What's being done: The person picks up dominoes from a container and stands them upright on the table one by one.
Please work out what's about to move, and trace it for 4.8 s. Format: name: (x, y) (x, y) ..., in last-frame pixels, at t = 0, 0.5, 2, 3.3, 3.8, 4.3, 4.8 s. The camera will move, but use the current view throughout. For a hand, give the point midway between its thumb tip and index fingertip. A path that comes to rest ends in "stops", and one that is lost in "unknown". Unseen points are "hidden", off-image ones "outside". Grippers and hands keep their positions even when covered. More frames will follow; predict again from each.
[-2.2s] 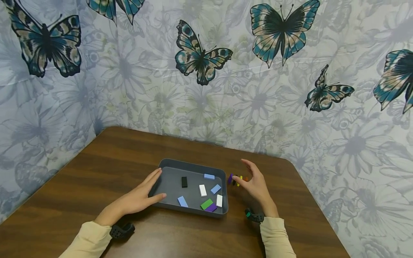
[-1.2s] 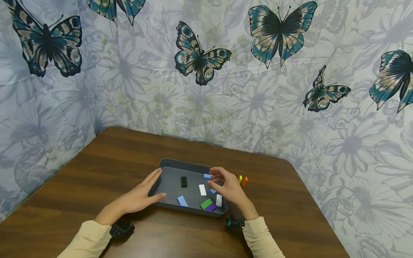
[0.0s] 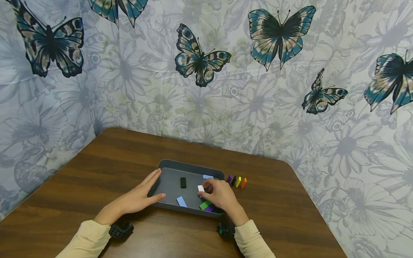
white domino: (201, 190) (201, 190) (203, 186) (213, 176) (216, 174) (222, 171) (226, 170)
right hand: (200, 192) (199, 193) (202, 189) (212, 179) (216, 178) (220, 174) (225, 172)

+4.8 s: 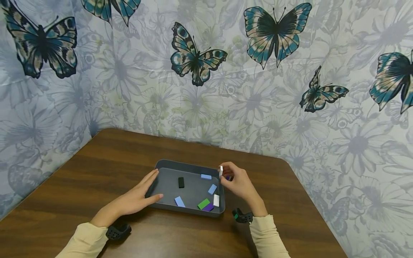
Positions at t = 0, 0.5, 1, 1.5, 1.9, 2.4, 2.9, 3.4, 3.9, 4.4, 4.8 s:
white domino: (221, 171) (227, 169) (234, 168) (242, 168) (247, 170) (249, 172) (248, 176) (246, 180) stops
right hand: (220, 174) (227, 172) (234, 169) (241, 169) (247, 171) (249, 174) (249, 179) (248, 182) stops

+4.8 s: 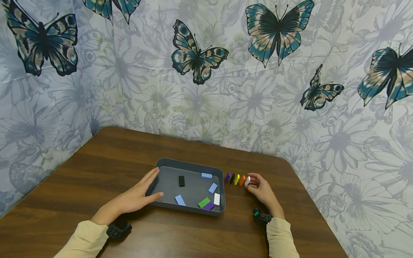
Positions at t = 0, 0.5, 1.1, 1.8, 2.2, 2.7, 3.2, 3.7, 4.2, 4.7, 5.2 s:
right hand: (248, 182) (250, 176) (247, 170) (237, 171) (229, 174) (220, 178) (213, 182) (211, 186) (210, 189) stops

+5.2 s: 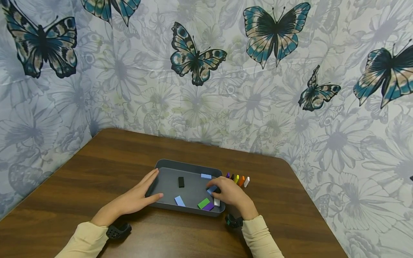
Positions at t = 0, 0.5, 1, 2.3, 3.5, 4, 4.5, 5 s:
light blue domino: (212, 190) (212, 190) (213, 189) (214, 185) (229, 177) (237, 174) (244, 173) (250, 172)
right hand: (208, 193) (207, 194) (207, 193) (210, 188) (227, 177) (236, 173) (244, 171) (252, 170)

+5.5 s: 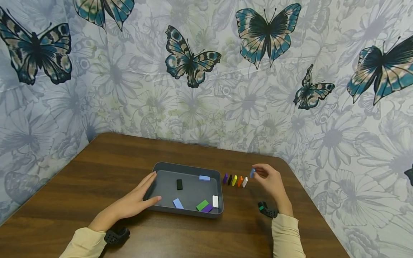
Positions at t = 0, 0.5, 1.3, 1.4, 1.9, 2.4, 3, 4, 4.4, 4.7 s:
light blue domino: (252, 173) (252, 176) (250, 182) stops
right hand: (253, 171) (254, 175) (251, 181) (251, 182) (250, 182) (251, 181) (252, 177) (251, 166) (244, 166) (239, 167)

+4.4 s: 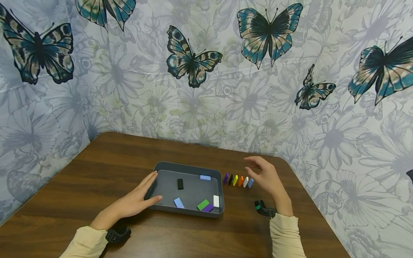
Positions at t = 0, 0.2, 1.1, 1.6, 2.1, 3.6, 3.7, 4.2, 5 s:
right hand: (246, 166) (240, 167) (219, 173) (208, 176) (197, 183) (176, 201) (176, 202) stops

